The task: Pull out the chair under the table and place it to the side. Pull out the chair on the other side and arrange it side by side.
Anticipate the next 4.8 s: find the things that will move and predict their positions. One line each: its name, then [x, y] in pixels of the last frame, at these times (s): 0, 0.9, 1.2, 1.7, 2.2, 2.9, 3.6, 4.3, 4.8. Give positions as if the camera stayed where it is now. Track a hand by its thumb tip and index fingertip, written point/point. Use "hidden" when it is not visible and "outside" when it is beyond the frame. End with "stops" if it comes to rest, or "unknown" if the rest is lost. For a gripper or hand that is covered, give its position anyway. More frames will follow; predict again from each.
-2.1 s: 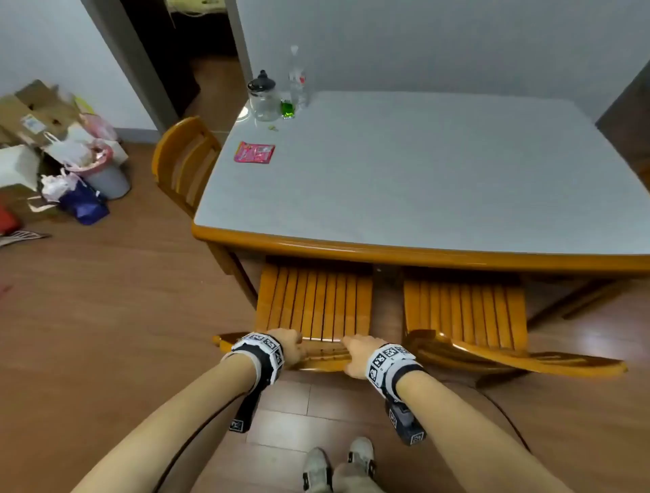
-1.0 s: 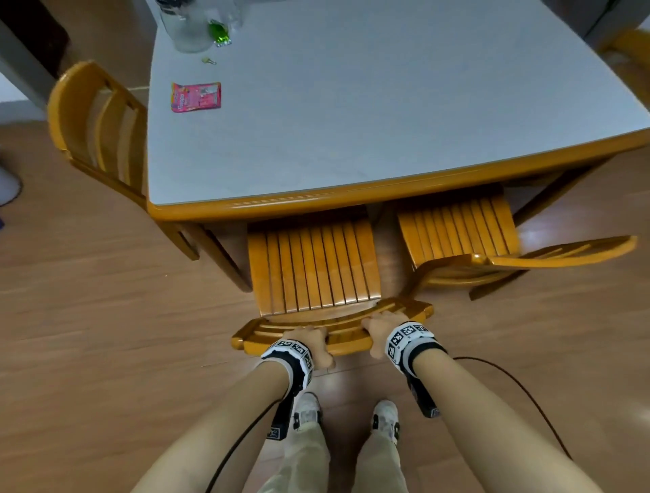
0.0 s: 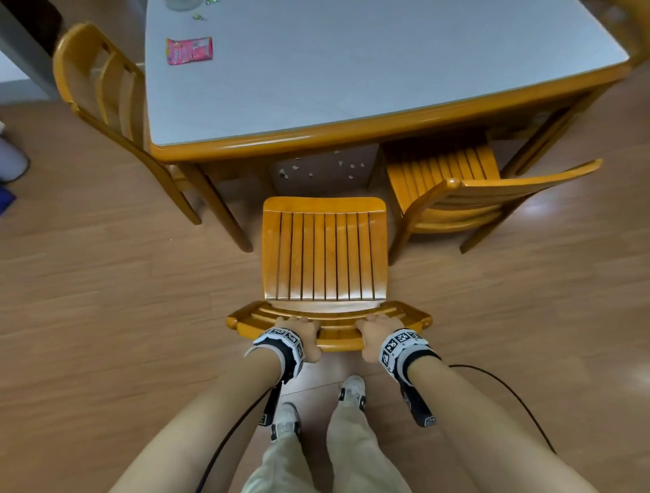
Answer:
wooden slatted chair: [326, 276] [316, 331] [315, 342] [313, 363] [302, 371] [263, 385] [254, 291] stops
wooden slatted chair: [112, 102] [112, 102] [112, 102] [112, 102] [112, 102] [112, 102] [112, 102] [112, 102] [107, 82]
left hand: [312, 353]/[314, 336] [268, 451]/[277, 424] [263, 478]/[275, 447] outside/[273, 485] outside outside outside/[6, 274] outside [57, 45]/[58, 38]
right hand: [369, 350]/[361, 332] [343, 463]/[331, 426] [343, 488]/[332, 450] outside outside outside [44, 286]/[67, 287] [38, 109]/[55, 119] [82, 93]/[96, 107]

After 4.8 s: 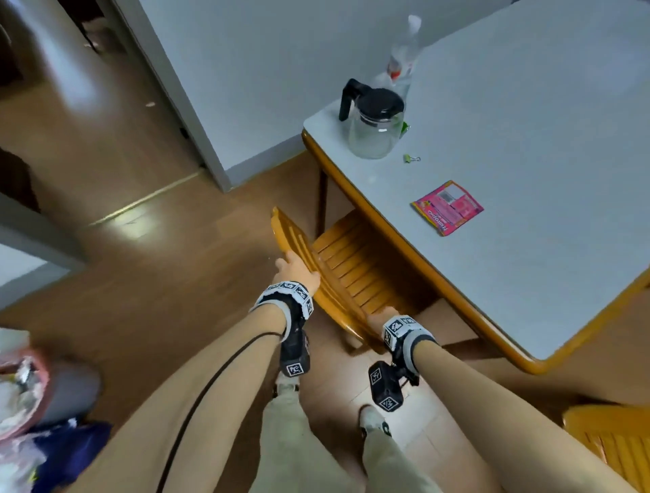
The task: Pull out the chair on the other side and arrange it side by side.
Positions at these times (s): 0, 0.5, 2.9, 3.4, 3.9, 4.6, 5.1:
wooden slatted chair: [614, 442] [614, 442] [614, 442] [614, 442] [614, 442] outside outside
wooden slatted chair: [340, 280] [345, 283] hidden hidden outside outside outside
left hand: [312, 273]/[291, 258] [296, 243]/[282, 211] unknown
right hand: [363, 319]/[374, 327] [371, 336]/[378, 341] unknown

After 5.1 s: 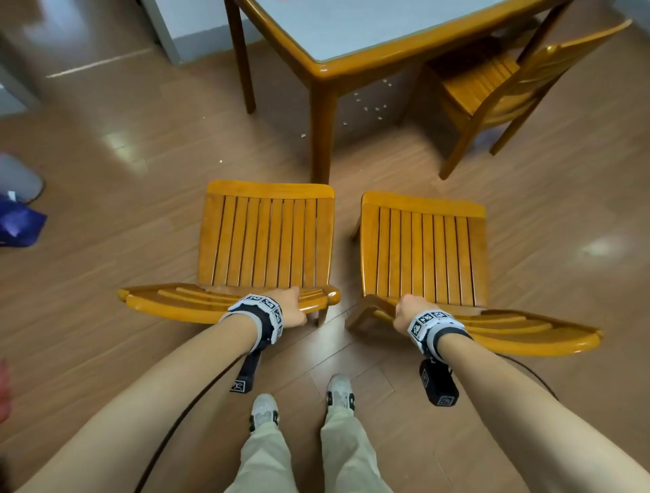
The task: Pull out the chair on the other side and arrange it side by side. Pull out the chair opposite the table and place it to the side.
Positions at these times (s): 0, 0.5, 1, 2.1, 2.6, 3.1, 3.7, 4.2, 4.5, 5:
wooden slatted chair: [432, 280] [399, 298] [384, 311] [353, 296] stops
wooden slatted chair: [259, 259] [245, 267] [229, 278] [361, 177] stops
wooden slatted chair: [498, 86] [498, 86] [498, 86] [498, 86] [498, 86] [498, 86] [504, 83] [486, 109] [481, 115] [500, 117]
left hand: [301, 319]/[296, 302] [249, 340]/[255, 320] [217, 361]/[228, 338] [485, 292]/[475, 293] outside/[641, 184] outside [648, 2]/[620, 2] [609, 43]/[577, 50] [599, 44]/[568, 55] outside/[610, 70]
right hand: [398, 321]/[400, 320] [327, 346]/[331, 339] [285, 366]/[289, 364] [562, 307]/[571, 313] outside outside outside [620, 28]/[604, 38] [597, 44]/[591, 52] [628, 49]/[622, 59]

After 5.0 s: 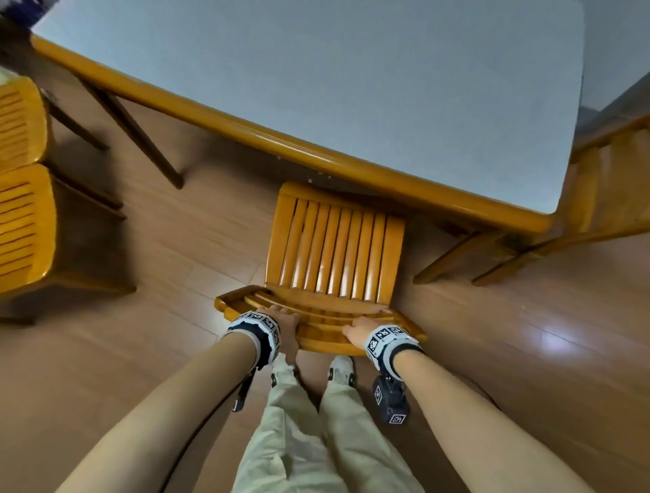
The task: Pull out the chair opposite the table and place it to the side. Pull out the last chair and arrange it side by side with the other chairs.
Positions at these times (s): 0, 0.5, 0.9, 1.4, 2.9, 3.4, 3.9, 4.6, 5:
wooden slatted chair: [330, 274] [333, 304] [345, 330] [364, 362] [422, 439] [399, 437] stops
wooden slatted chair: [599, 198] [599, 198] [599, 198] [599, 198] [599, 198] [599, 198] [599, 198] [625, 176] [587, 177]
left hand: [294, 361]/[297, 320] [304, 442]/[307, 402] outside/[356, 473] outside outside outside outside outside outside/[649, 199]
right hand: [346, 327]/[355, 335] [362, 388]/[371, 391] [405, 433]/[415, 434] outside outside outside outside outside outside

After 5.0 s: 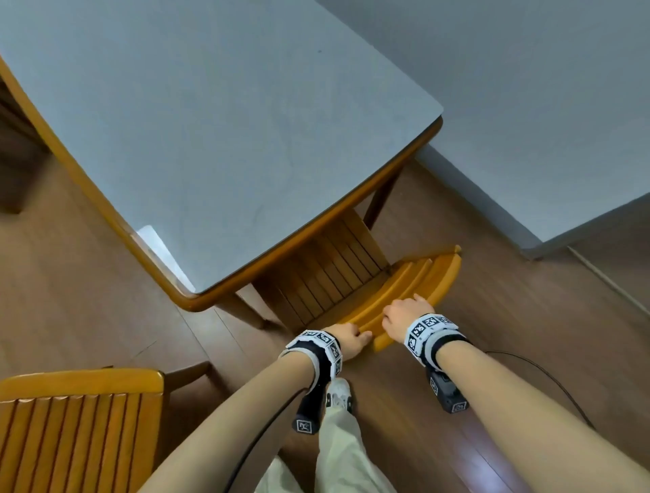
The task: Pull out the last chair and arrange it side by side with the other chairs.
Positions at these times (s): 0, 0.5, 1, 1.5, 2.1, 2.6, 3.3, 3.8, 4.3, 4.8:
wooden slatted chair: [81, 432] [81, 432] [81, 432] [81, 432] [81, 432] [81, 432] [79, 450] [84, 446] [71, 490] outside
wooden slatted chair: [350, 285] [346, 284] [341, 327] [317, 404] [272, 459] outside outside outside outside outside
left hand: [371, 329]/[355, 333] [369, 325]/[360, 336] [336, 414]/[325, 423] outside outside outside outside outside outside outside
right hand: [384, 315]/[389, 319] [384, 316]/[394, 322] [356, 409]/[370, 407] outside outside outside outside outside outside outside

